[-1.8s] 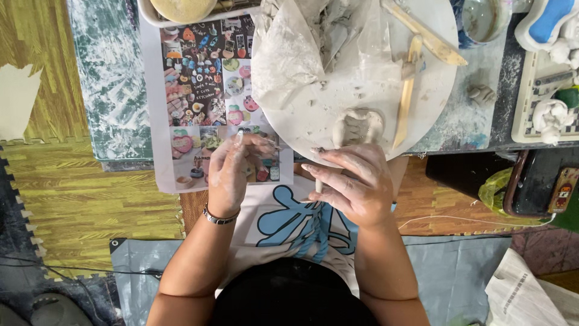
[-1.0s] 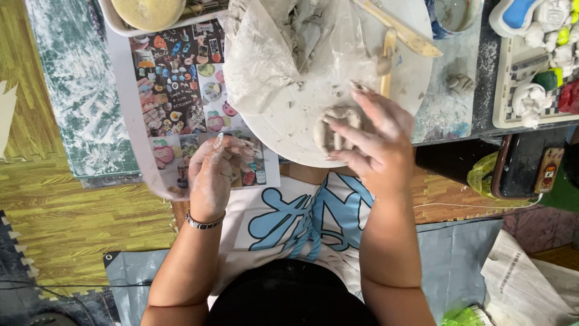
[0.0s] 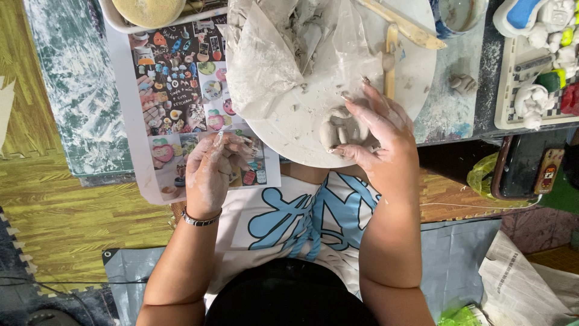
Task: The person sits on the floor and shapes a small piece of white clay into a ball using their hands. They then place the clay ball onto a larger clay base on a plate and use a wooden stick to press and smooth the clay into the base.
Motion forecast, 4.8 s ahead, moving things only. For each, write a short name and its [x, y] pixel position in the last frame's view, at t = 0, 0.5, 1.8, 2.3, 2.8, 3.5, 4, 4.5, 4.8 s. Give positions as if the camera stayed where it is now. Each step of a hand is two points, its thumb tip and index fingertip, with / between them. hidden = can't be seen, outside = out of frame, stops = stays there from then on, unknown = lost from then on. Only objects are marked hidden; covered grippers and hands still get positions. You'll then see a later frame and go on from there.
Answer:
small white clay roll: [342, 135] [341, 132] hidden hidden hidden hidden [324, 195] [318, 192] [319, 191]
left hand: [216, 144]/[232, 141] [218, 142]/[234, 139] [314, 159]/[336, 149] [314, 178]/[322, 179] [319, 194]/[322, 197] [317, 194]/[324, 192] [315, 196]/[329, 187] [310, 195]/[325, 197] [314, 191]/[322, 190]
right hand: [334, 152]/[352, 103] [330, 144]/[347, 126] [330, 151]/[335, 134] [309, 192]/[315, 161] [308, 203]/[320, 179] [307, 211]/[318, 175] [325, 211]/[328, 179] [316, 196]/[315, 173] [310, 201]/[319, 172]

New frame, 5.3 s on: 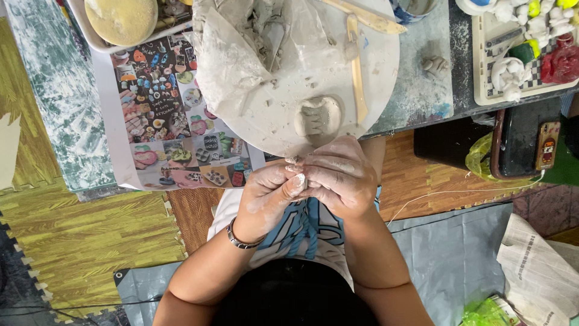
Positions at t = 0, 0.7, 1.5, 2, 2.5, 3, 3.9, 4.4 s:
left hand: [298, 179]/[309, 178] [292, 178]/[313, 187] [289, 176]/[298, 174] [288, 180]/[297, 177] [293, 189]/[301, 193] [293, 184]/[300, 181] stops
right hand: [295, 194]/[302, 165] [294, 201]/[303, 163] [285, 193]/[287, 161] [287, 192]/[291, 164] [294, 209]/[290, 171] [294, 197]/[290, 164] [295, 211]/[290, 167] [292, 201]/[293, 174]

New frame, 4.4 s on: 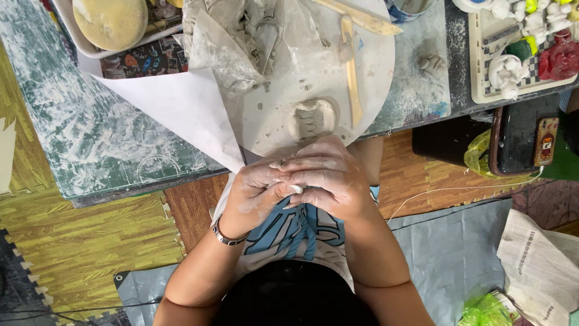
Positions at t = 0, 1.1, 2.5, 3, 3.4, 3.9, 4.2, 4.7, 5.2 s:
left hand: [293, 184]/[298, 183] [290, 187]/[299, 186] [293, 195]/[302, 190] [290, 186]/[300, 185] [290, 187]/[300, 187] [282, 185]/[294, 193] [292, 186]/[301, 189] [276, 182]/[299, 187] [297, 196]/[300, 190]
right hand: [288, 202]/[289, 175] [290, 210]/[297, 164] [288, 199]/[291, 176] [286, 202]/[290, 173] [286, 203]/[297, 173] [290, 201]/[298, 169] [288, 199]/[292, 171] [291, 199]/[294, 167] [294, 202]/[291, 174]

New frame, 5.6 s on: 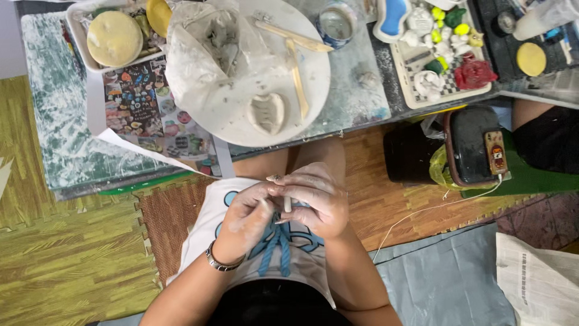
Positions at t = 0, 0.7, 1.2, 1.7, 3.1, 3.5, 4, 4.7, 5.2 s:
small white clay roll: [288, 204] [305, 238] [306, 237] [307, 236] [286, 145] [289, 147] [291, 148] [284, 150] [279, 150]
left hand: [272, 205]/[284, 202] [299, 230]/[305, 230] [301, 237]/[302, 231] [297, 236]/[305, 232] [234, 185]/[231, 187] [241, 186]/[239, 184] [224, 192]/[225, 198] [197, 193]/[205, 212] [189, 196]/[200, 211]
right hand: [281, 217]/[280, 187] [299, 239]/[297, 219] [292, 250]/[292, 216] [296, 250]/[299, 220] [282, 157]/[286, 134] [287, 160]/[290, 139] [284, 160]/[291, 138] [278, 165]/[283, 138] [275, 166]/[275, 137]

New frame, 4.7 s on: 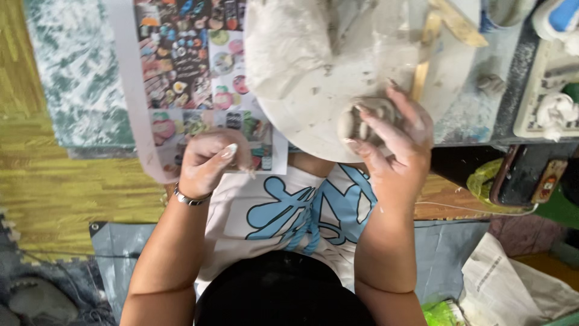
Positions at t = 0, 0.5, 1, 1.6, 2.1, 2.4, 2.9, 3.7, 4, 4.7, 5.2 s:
small white clay roll: [363, 129] [358, 130] [361, 132] [360, 130] [356, 130] [356, 127] [355, 130] [354, 129] [355, 129] [351, 130] [348, 133]
left hand: [232, 149]/[233, 169] [220, 150]/[229, 168] [217, 151]/[229, 164] [218, 152]/[231, 164] [218, 153]/[232, 160] [216, 153]/[229, 153] [214, 153]/[227, 150] [213, 153]/[227, 153] [211, 153]/[225, 153] [319, 157]/[305, 117] [343, 163]/[335, 109]
right hand: [343, 141]/[366, 110] [340, 143]/[359, 108] [346, 147]/[373, 106] [348, 137]/[365, 128] [342, 140]/[361, 123] [345, 140]/[364, 119] [347, 141]/[363, 124] [342, 144]/[363, 120] [357, 157]/[385, 122] [320, 179]/[360, 132] [313, 179]/[355, 133]

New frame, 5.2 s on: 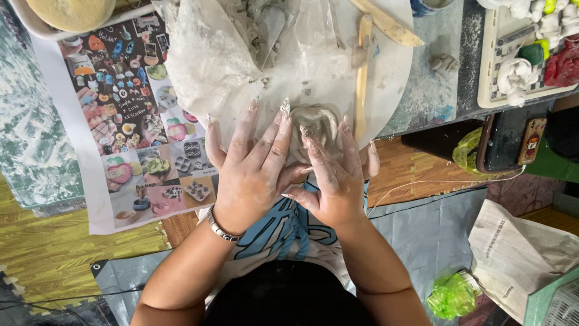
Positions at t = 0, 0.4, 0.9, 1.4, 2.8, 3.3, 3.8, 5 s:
right hand: [281, 189]/[311, 137] [284, 195]/[314, 134] [294, 190]/[333, 136] [290, 189]/[315, 131] [292, 198]/[326, 135] [287, 190]/[316, 138] [316, 185]/[377, 137] [277, 197]/[305, 134]

